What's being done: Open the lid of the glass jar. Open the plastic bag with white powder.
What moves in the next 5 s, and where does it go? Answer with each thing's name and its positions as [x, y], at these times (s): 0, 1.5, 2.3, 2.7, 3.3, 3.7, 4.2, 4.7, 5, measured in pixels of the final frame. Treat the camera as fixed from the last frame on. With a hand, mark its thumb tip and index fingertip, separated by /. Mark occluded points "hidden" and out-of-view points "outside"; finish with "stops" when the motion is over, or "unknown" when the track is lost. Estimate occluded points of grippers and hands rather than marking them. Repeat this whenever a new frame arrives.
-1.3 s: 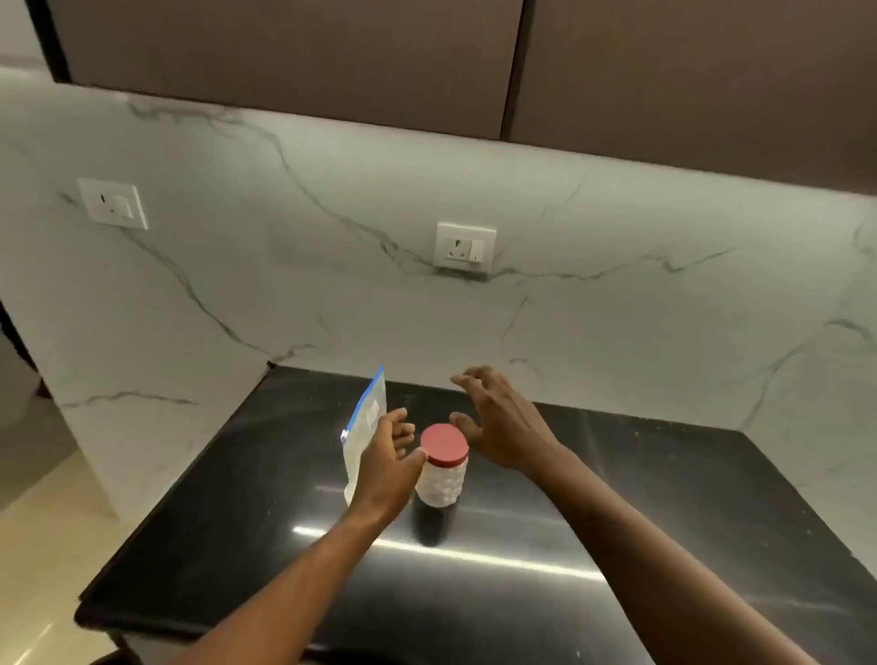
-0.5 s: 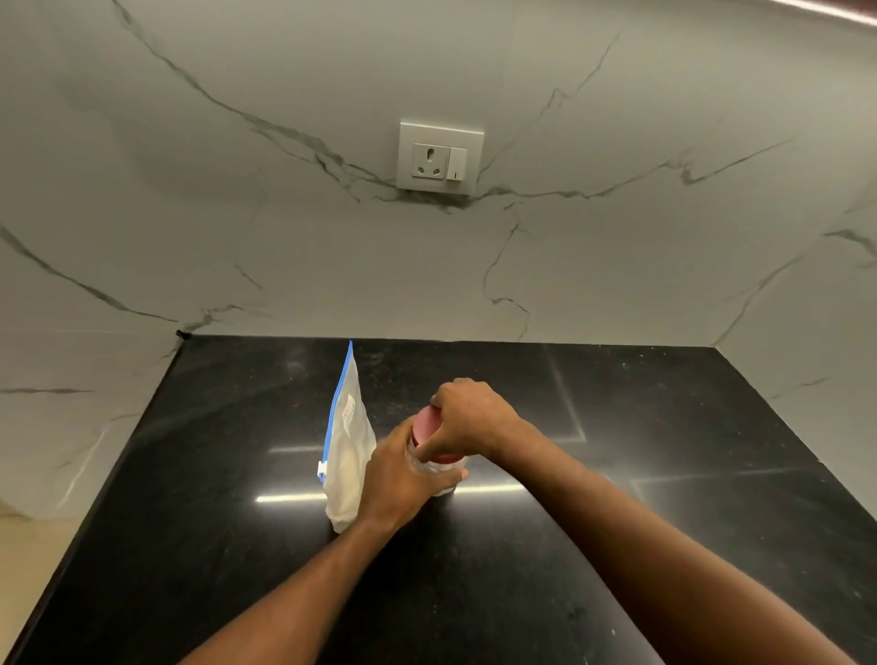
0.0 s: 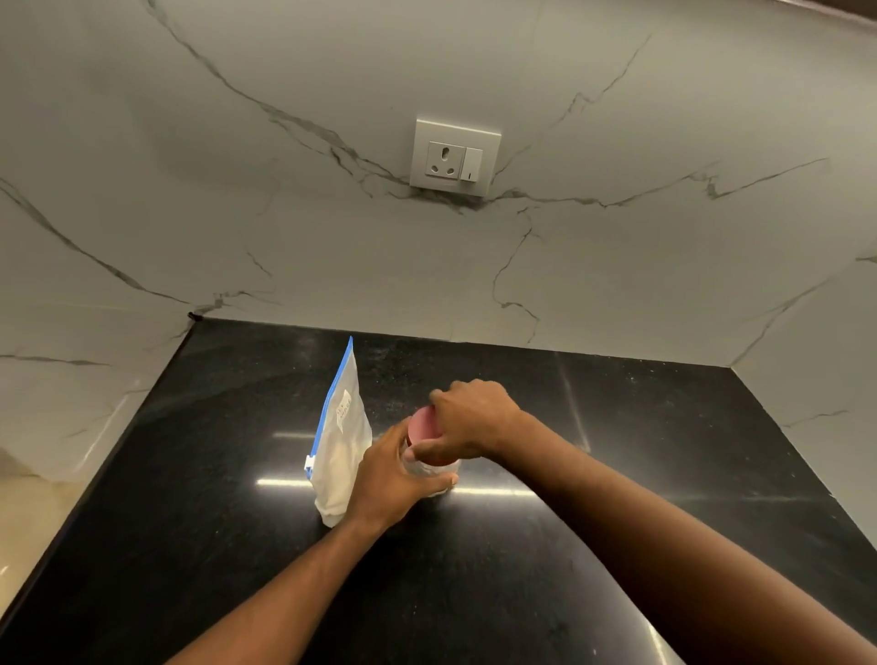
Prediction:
red jar lid: [425, 426] [478, 403] [520, 480] [519, 488] stops
clear plastic bag with blue zipper: [338, 437] [338, 437] [338, 437] [341, 428] [341, 466] [339, 459] [341, 446] stops
left hand: [461, 473]/[431, 416] [466, 477]/[436, 419] [471, 481]/[402, 411] [372, 482]/[363, 469] [305, 483]/[299, 468] [295, 486]/[293, 474] [296, 483]/[294, 476] [334, 397]/[344, 402] [332, 406]/[341, 410]
right hand: [409, 449]/[438, 408] [471, 437]/[458, 371] [504, 492]/[524, 483] [383, 451]/[376, 435] [309, 457]/[281, 450] [343, 409]/[322, 398] [372, 357]/[357, 341] [348, 387]/[343, 400] [348, 399]/[342, 404]

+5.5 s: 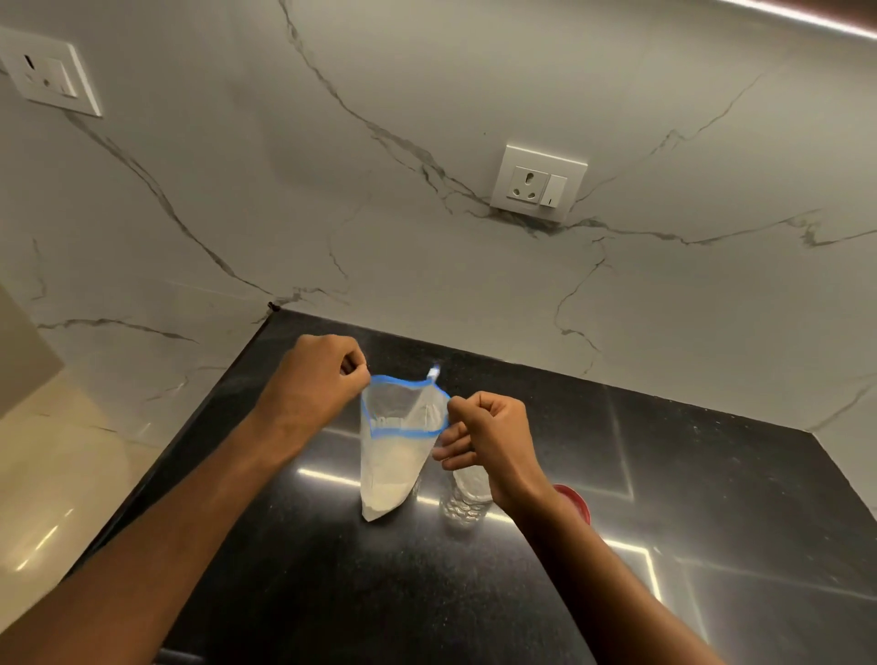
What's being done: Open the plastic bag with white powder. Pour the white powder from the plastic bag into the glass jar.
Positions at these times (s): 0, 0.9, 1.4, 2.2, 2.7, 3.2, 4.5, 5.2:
clear plastic bag with blue zipper: [397, 446] [452, 359] [551, 342] [608, 412] [597, 409] [588, 404] [589, 394] [585, 391]
left hand: [362, 369]/[363, 372] [478, 295]/[459, 319] [607, 253]/[585, 278] [525, 364]/[530, 365] [507, 374]/[514, 368] [497, 371]/[504, 369] stops
right hand: [450, 407]/[446, 422] [509, 377]/[505, 381] [622, 368]/[594, 375] [717, 384]/[701, 395] [696, 364]/[682, 377] [683, 350]/[672, 365] [679, 335]/[671, 352] [671, 324]/[665, 340]

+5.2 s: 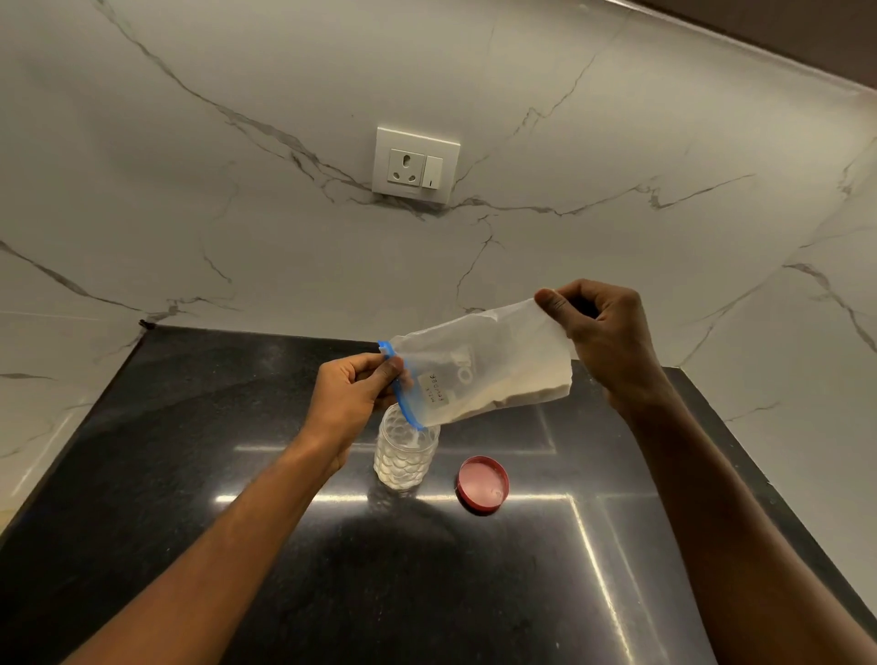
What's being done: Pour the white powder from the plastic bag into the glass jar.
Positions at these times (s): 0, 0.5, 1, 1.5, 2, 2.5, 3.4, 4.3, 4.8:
left hand: [395, 363]/[402, 357] [389, 364]/[394, 355] [399, 376]/[398, 357] [397, 382]/[399, 361] stops
right hand: [544, 291]/[542, 307] [542, 291]/[540, 311] [544, 290]/[542, 311] [535, 294]/[539, 309] [533, 289]/[538, 303] [528, 296]/[538, 313] [525, 295]/[538, 312] [525, 285]/[536, 300] [518, 290]/[532, 306]

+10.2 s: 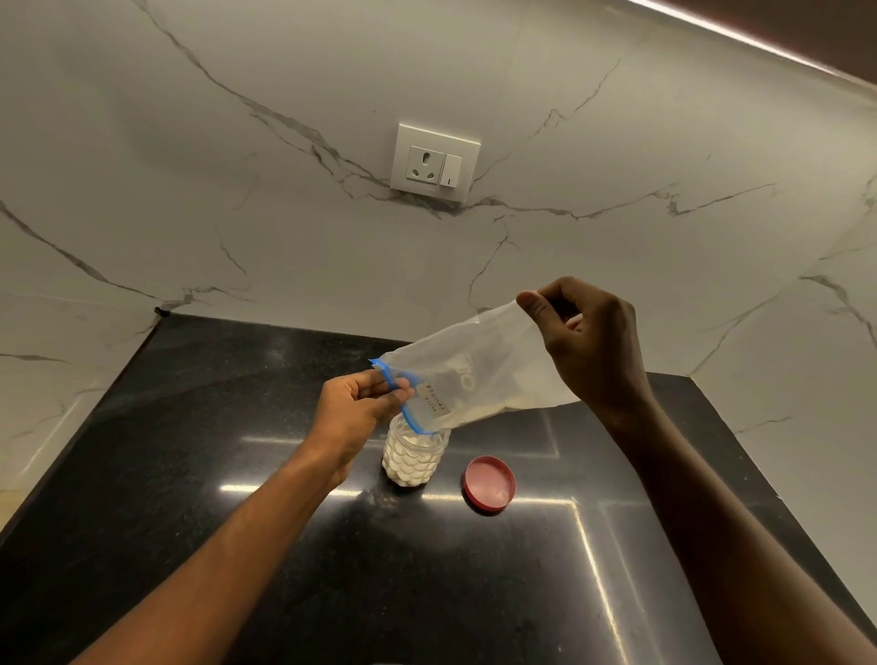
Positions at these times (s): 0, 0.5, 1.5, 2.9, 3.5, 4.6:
clear plastic bag with blue zipper: [473, 367] [471, 370] [453, 371] [449, 369] [458, 366] [484, 372]
left hand: [406, 394]/[406, 377] [404, 394]/[403, 378] [385, 406]/[385, 386] [391, 404]/[388, 387] [389, 405]/[388, 384] [440, 292]/[440, 298]
right hand: [526, 294]/[530, 309] [522, 295]/[527, 308] [529, 377]/[533, 372] [476, 311]/[482, 312] [511, 363]/[521, 364] [520, 448]/[514, 427]

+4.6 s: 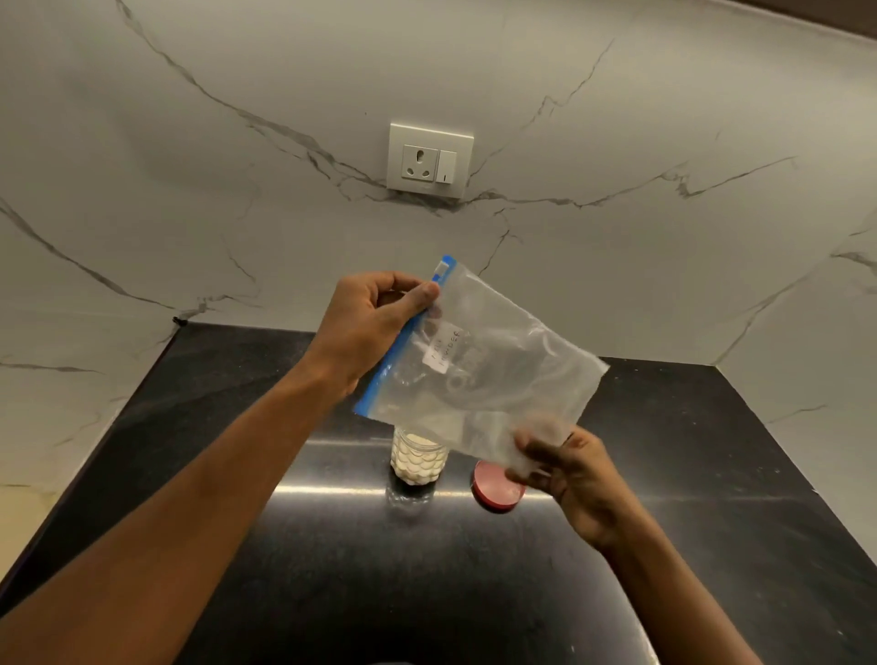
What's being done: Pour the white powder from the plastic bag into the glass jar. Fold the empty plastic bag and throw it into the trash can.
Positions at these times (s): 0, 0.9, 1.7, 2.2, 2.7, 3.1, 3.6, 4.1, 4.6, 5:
clear plastic bag with blue zipper: [480, 367] [402, 439] [442, 430] [446, 415] [426, 405] [453, 371] [441, 385] [460, 394] [444, 386] [418, 393]
left hand: [429, 289]/[431, 295] [456, 362]/[456, 364] [402, 365]/[404, 363] [406, 377]/[405, 338] [403, 391]/[406, 379] [378, 398]/[405, 378] [418, 372]/[410, 350] [435, 386]/[430, 370] [434, 388]/[422, 371] [422, 386]/[420, 368]
right hand: [519, 444]/[515, 423] [466, 358]/[454, 359] [523, 357]/[509, 360] [537, 347]/[517, 350] [464, 404]/[462, 380] [504, 421]/[486, 389] [488, 416]/[474, 404] [459, 389]/[456, 371] [456, 389]/[457, 374] [423, 411]/[442, 359]

